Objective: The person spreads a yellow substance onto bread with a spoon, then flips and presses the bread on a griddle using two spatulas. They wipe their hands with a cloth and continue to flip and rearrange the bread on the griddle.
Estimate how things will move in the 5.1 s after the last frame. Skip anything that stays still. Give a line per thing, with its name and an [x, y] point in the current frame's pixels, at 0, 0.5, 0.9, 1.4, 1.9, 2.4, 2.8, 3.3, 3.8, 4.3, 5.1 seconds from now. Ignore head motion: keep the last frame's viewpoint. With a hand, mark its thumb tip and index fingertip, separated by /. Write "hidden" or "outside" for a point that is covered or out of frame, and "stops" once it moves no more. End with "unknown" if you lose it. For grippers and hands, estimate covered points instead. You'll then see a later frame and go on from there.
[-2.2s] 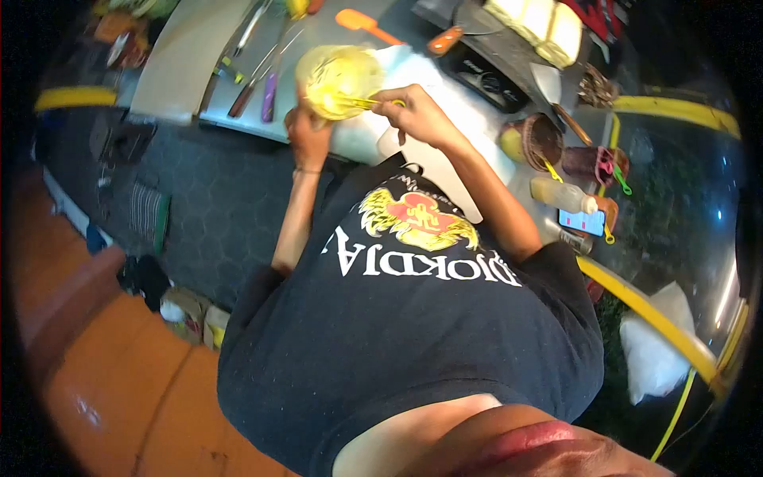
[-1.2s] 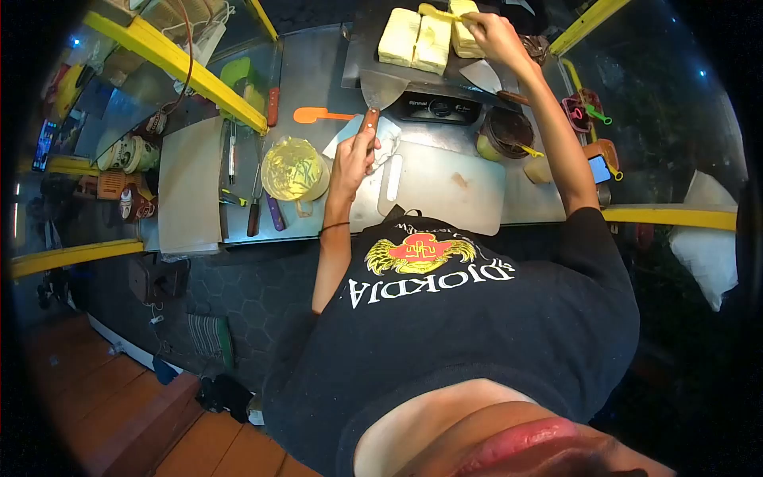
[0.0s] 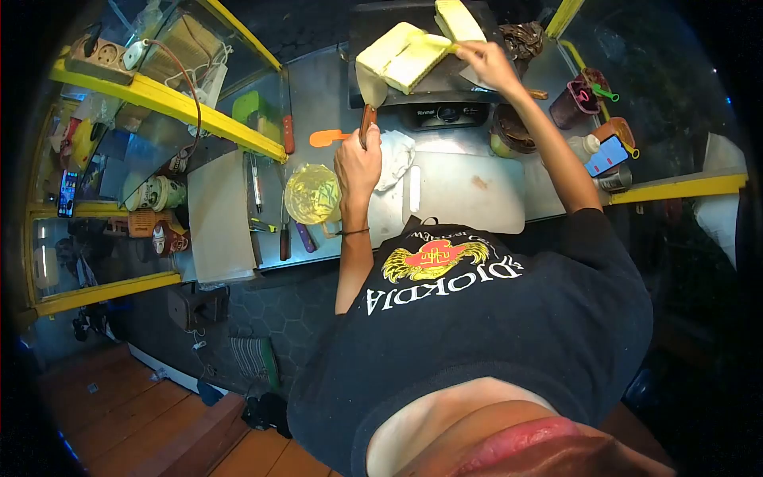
yellow plastic spoon: [439, 44] [433, 58] [415, 90] [454, 46] [413, 81] [414, 70] [383, 72] [410, 26] [388, 64] [389, 77] [392, 42]
metal spatula with orange-brown handle: [371, 105] [385, 104] [389, 104] [384, 105] [380, 107] [376, 107] [357, 100] [361, 95] [359, 99] [364, 101] [381, 103]
left hand: [375, 122]/[376, 140] [391, 123]/[384, 137] [399, 123]/[389, 140] [388, 121]/[383, 140] [382, 118]/[380, 141] [366, 117]/[372, 139] [350, 106]/[359, 130] [356, 104]/[363, 129] [352, 107]/[362, 131] [357, 109]/[370, 130] [381, 118]/[391, 138]
right hand: [457, 49]/[453, 42] [450, 60]/[446, 51] [445, 100]/[432, 89] [465, 55]/[461, 50] [445, 88]/[436, 77] [440, 78]/[433, 69] [407, 69]/[400, 63] [428, 31]/[422, 24] [409, 59]/[403, 55] [409, 79]/[396, 75] [415, 34]/[412, 32]

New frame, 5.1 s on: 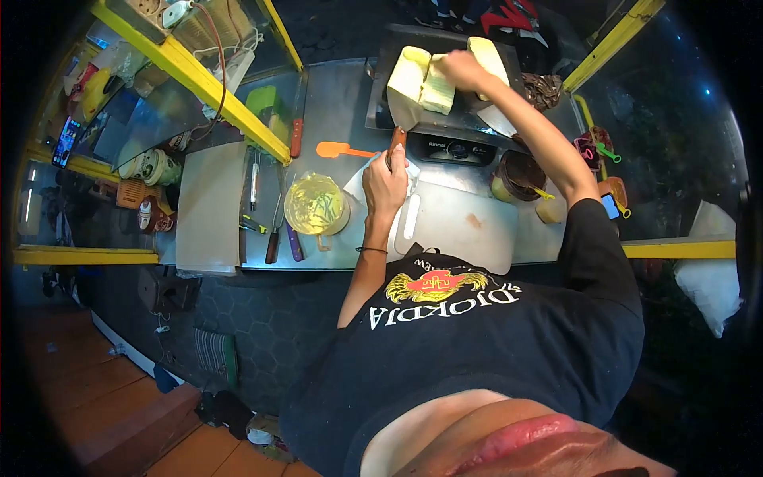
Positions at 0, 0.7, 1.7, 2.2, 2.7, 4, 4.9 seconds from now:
yellow plastic spoon: [425, 71] [433, 44] [407, 49] [412, 94] [396, 92] hidden hidden
metal spatula with orange-brown handle: [401, 129] [397, 133] [392, 132] [387, 127] [387, 137] [390, 131] [395, 133]
white cloth: [372, 180] [372, 180] [372, 180] [372, 180] [372, 180] [422, 196] [411, 201]
left hand: [400, 144]/[404, 165] [395, 150]/[400, 171] [390, 149]/[396, 169] [384, 141]/[393, 161] [381, 144]/[393, 161] [421, 203]/[422, 194] [388, 145]/[403, 157]
right hand: [446, 67]/[442, 65] [449, 42]/[441, 36] [427, 55]/[424, 52] [430, 99]/[427, 94] [424, 95]/[421, 85] [423, 192]/[423, 201] [541, 130]/[536, 129]

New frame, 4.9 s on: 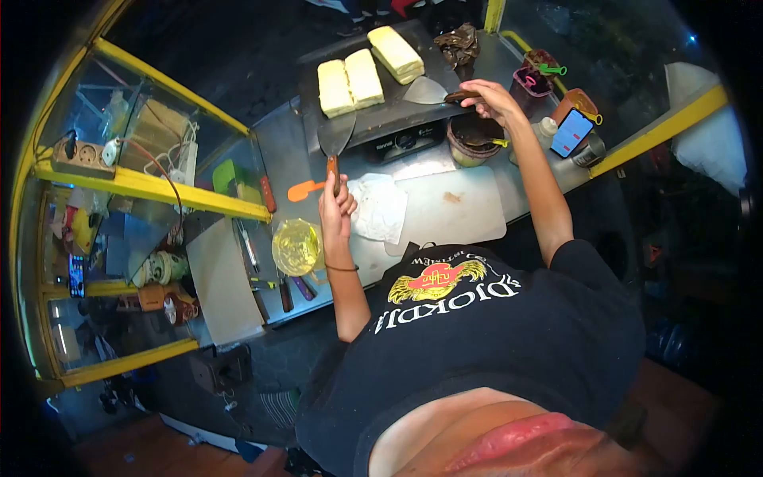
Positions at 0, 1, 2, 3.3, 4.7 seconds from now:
metal spatula with orange-brown handle: [333, 156] [362, 66] [359, 61] [322, 114] [334, 144]
metal spatula with dark brown handle: [447, 97] [434, 56] [427, 46] [415, 83] [425, 113]
white cloth: [377, 207] [377, 207] [377, 207] [377, 207] [419, 179]
wide split bread loaf: [349, 83] [349, 83] [349, 83] [360, 75] [367, 81]
left hand: [328, 170]/[346, 174] [361, 73]/[358, 83] [359, 72]/[360, 84] [322, 123]/[324, 132] [418, 201]/[406, 173]
right hand: [464, 83]/[462, 85] [432, 51]/[431, 51] [428, 44]/[422, 42] [413, 89]/[416, 83] [462, 201]/[458, 152]

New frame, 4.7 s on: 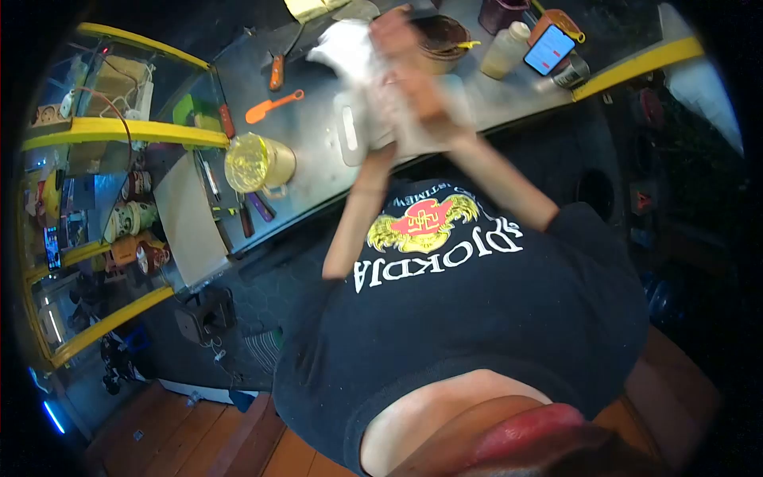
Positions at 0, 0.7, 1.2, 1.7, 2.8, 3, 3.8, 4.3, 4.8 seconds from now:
white cloth: [355, 60] [557, 178] [560, 185] [489, 205] [471, 201] [467, 203] [472, 215] [481, 209] [474, 189]
left hand: [358, 86]/[346, 60] [572, 208]/[549, 135] [555, 200]/[560, 169] [500, 180]/[500, 174] [475, 190]/[468, 183] [471, 188]/[463, 181] [476, 202]/[468, 196] [487, 194]/[482, 189] [479, 175]/[474, 171]
right hand: [399, 70]/[394, 25] [548, 203]/[547, 151] [549, 208]/[568, 171] [516, 190]/[517, 160] [484, 180]/[478, 170] [483, 185]/[477, 174] [486, 189]/[478, 181] [501, 190]/[495, 182] [492, 164]/[486, 158]

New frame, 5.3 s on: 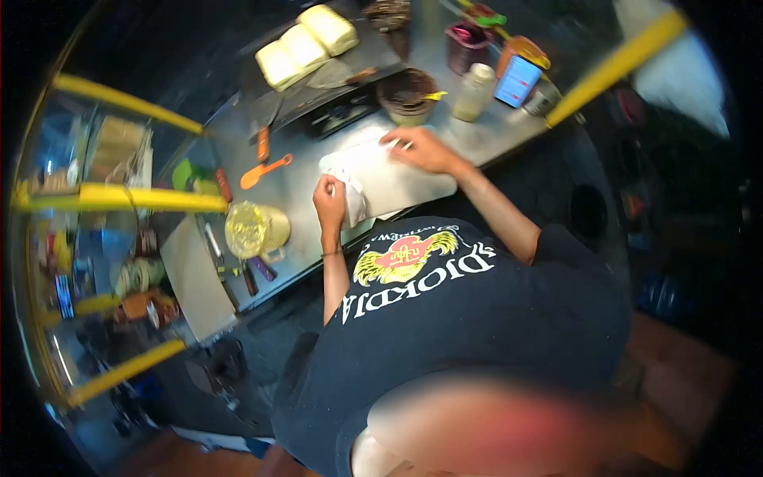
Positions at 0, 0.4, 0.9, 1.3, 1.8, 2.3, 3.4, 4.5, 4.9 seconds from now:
metal spatula with orange-brown handle: [265, 126] [265, 126] [262, 127] [270, 93] [297, 50] [301, 60] [299, 69] [242, 77] [259, 96]
metal spatula with dark brown handle: [348, 79] [348, 79] [356, 73] [370, 35] [361, 43] [380, 42] [401, 47] [352, 33] [330, 59]
white cloth: [354, 185] [307, 190] stops
narrow thick bread loaf: [328, 29] [328, 29] [328, 29] [328, 29] [324, 38] [327, 39] [305, 25] stops
left hand: [340, 178]/[339, 183] [276, 174]/[284, 164] [255, 144]/[268, 152] [257, 112]/[280, 117] [293, 66]/[296, 79] [296, 69]/[301, 84] [293, 78]/[298, 93] [240, 89]/[252, 100] [257, 108]/[258, 122]
right hand: [391, 146]/[385, 139] [364, 69]/[374, 50] [369, 58]/[359, 62] [372, 44]/[368, 35] [364, 28]/[361, 34] [377, 26]/[376, 32] [400, 30]/[398, 34] [352, 39]/[349, 32] [325, 71]/[323, 60]

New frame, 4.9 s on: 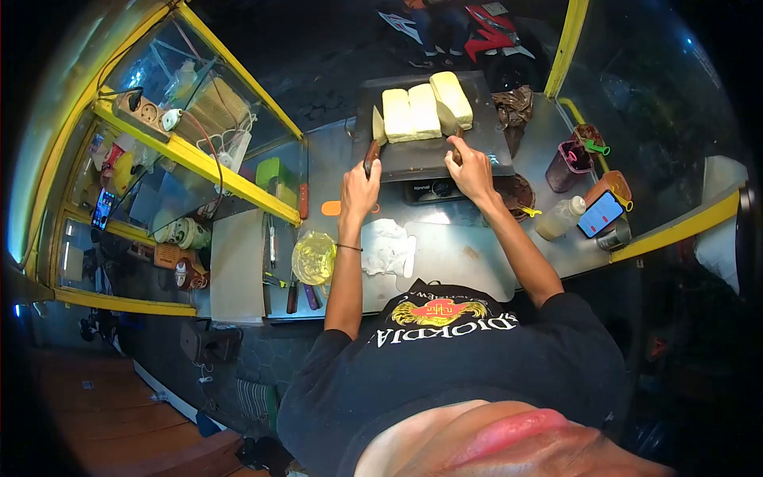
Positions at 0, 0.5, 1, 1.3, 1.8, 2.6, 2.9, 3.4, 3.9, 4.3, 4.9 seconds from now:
metal spatula with orange-brown handle: [377, 142] [359, 147] [343, 121] [332, 158] [355, 148] [364, 169] [366, 184] [374, 184] [381, 182] stops
metal spatula with dark brown handle: [454, 138] [479, 154] [433, 101] [470, 129] [445, 144] [442, 136] [436, 146] [430, 122] [429, 114] [428, 118] [433, 125]
wide split bread loaf: [411, 114] [414, 136] [390, 93] [391, 138] stops
left hand: [376, 158]/[370, 169] [352, 156]/[361, 168] [340, 142]/[355, 149] [317, 172]/[334, 180] [350, 158]/[360, 170] [361, 188]/[365, 200] [359, 205]/[371, 214] [365, 203]/[384, 208] [380, 242]/[387, 242] [380, 251]/[381, 251] [380, 249]/[382, 251]
right hand: [450, 152]/[451, 139] [494, 138]/[487, 141] [441, 108]/[435, 100] [482, 130]/[475, 124] [459, 127]/[453, 130] [450, 138]/[450, 131] [438, 146]/[439, 138] [427, 125]/[430, 120] [423, 122]/[429, 116] [425, 114]/[433, 109] [428, 131]/[436, 130]

